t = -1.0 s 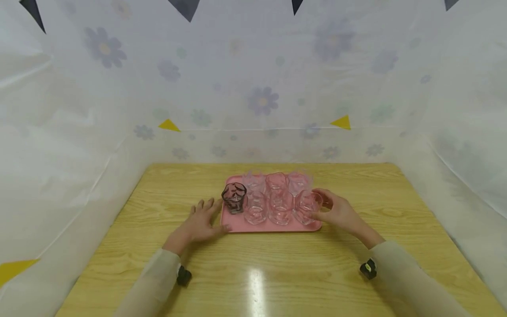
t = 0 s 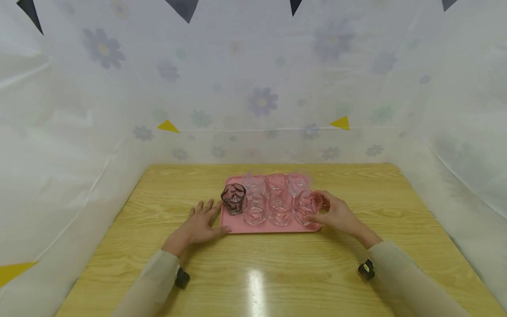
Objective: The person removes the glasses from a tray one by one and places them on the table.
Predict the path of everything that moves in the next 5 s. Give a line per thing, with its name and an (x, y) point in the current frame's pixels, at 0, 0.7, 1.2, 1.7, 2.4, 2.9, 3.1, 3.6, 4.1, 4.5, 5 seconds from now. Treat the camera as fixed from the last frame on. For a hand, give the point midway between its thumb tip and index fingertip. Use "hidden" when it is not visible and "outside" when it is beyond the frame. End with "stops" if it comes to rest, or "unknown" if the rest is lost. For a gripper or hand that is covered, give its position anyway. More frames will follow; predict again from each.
pink-tinted glass: (308, 208) (311, 207) (330, 198) (350, 193) (380, 188) (390, 188) (391, 188) (394, 190) stops
right hand: (311, 206) (314, 206) (334, 197) (356, 191) (385, 184) (396, 185) (399, 186) (400, 187) (402, 188) (408, 183) (394, 170)

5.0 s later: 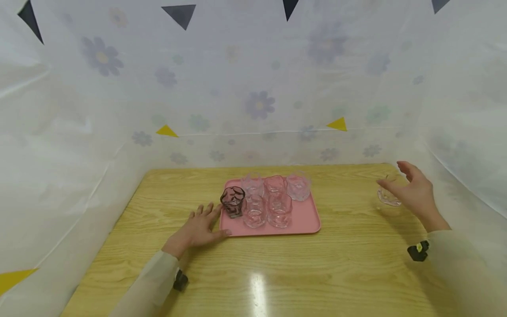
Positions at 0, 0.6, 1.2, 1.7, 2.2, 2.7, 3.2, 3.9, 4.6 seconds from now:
clear glass: (298, 188) (298, 188) (298, 188) (298, 188) (298, 188) (298, 188) (298, 188) (299, 187) (314, 182)
right hand: (392, 170) (359, 174) (333, 179) (315, 183) (307, 185) (303, 183) (301, 181) (301, 181) (316, 176)

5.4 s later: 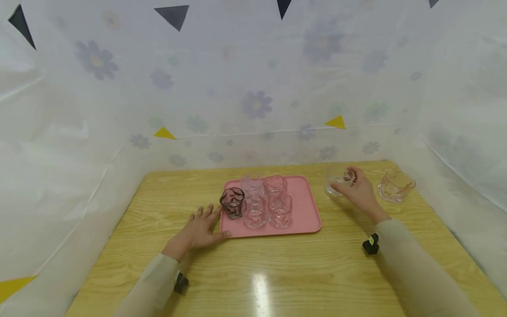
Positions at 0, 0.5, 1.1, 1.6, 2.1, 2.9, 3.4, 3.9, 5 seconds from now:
clear glass: (338, 181) (354, 183) (362, 184) stops
right hand: (342, 175) (358, 177) (366, 178) (369, 178) (369, 178) (377, 183) (354, 186) (320, 196) (290, 208)

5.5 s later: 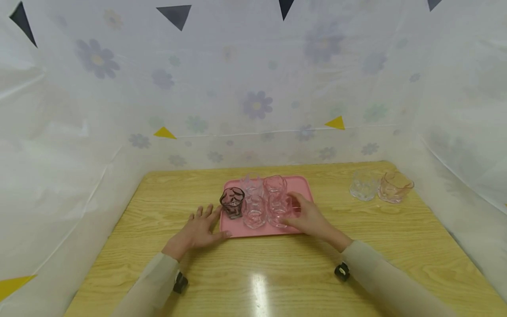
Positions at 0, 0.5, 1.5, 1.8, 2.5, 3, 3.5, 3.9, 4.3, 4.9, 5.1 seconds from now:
pink-tinted glass: (280, 212) (281, 212) (282, 210) (288, 207) (311, 195) (328, 188) (335, 187) stops
right hand: (285, 207) (282, 207) (282, 208) (288, 205) (312, 191) (329, 183) (337, 180) stops

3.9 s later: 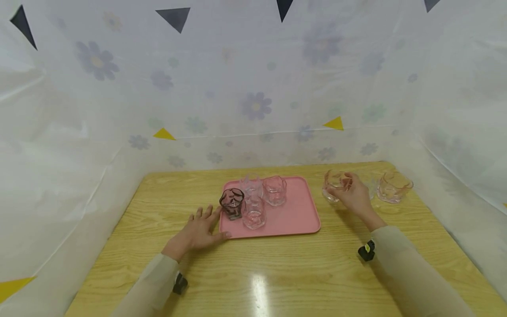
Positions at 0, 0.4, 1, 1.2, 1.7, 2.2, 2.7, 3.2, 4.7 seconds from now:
right hand: (339, 180) (340, 180) (339, 180) (339, 180) (341, 180) (343, 182) (318, 186) (293, 188) (277, 187)

